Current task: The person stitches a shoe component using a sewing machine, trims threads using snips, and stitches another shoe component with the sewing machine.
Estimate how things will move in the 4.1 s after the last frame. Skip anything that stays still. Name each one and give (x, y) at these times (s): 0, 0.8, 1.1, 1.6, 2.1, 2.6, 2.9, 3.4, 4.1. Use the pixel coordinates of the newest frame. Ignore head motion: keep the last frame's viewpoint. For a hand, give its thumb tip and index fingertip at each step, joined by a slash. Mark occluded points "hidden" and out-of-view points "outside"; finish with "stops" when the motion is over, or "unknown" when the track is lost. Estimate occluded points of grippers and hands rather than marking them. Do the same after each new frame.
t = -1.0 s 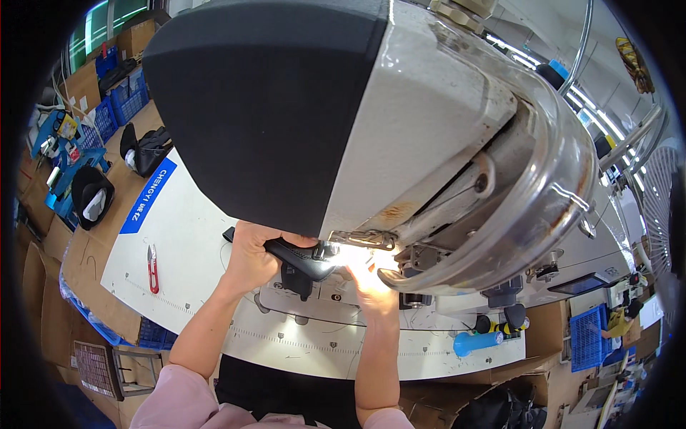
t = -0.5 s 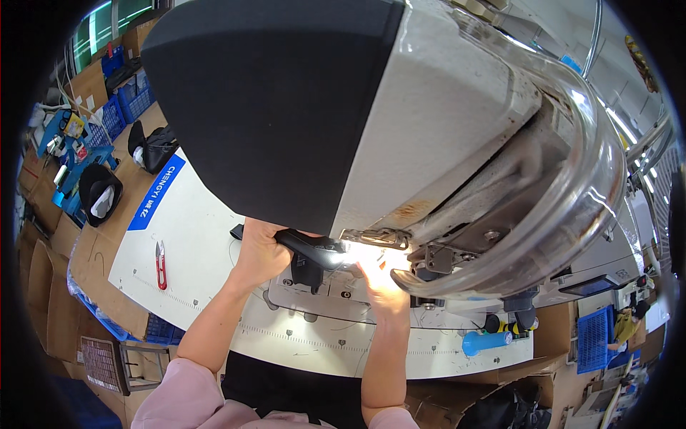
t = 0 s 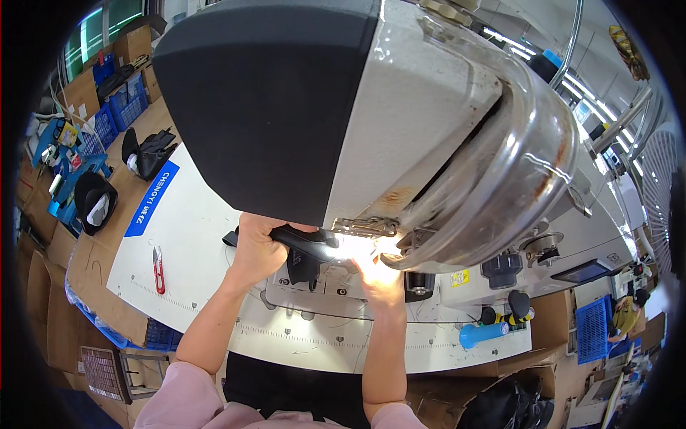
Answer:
black shoe upper: (304, 246) (302, 273) (298, 271) (307, 272) (304, 259) (307, 253) (306, 246) (309, 245) (199, 239)
left hand: (279, 244)/(310, 227) (301, 259)/(309, 257) (299, 258)/(308, 256) (304, 256)/(311, 255) (298, 245)/(313, 245) (292, 241)/(315, 236) (287, 239)/(311, 230) (280, 242)/(310, 226) (140, 211)/(127, 151)
right hand: (353, 251)/(356, 244) (348, 269)/(357, 253) (344, 271)/(351, 254) (348, 263)/(351, 250) (343, 266)/(348, 249) (353, 256)/(352, 244) (350, 257)/(352, 247) (351, 256)/(358, 242) (223, 306)/(227, 290)

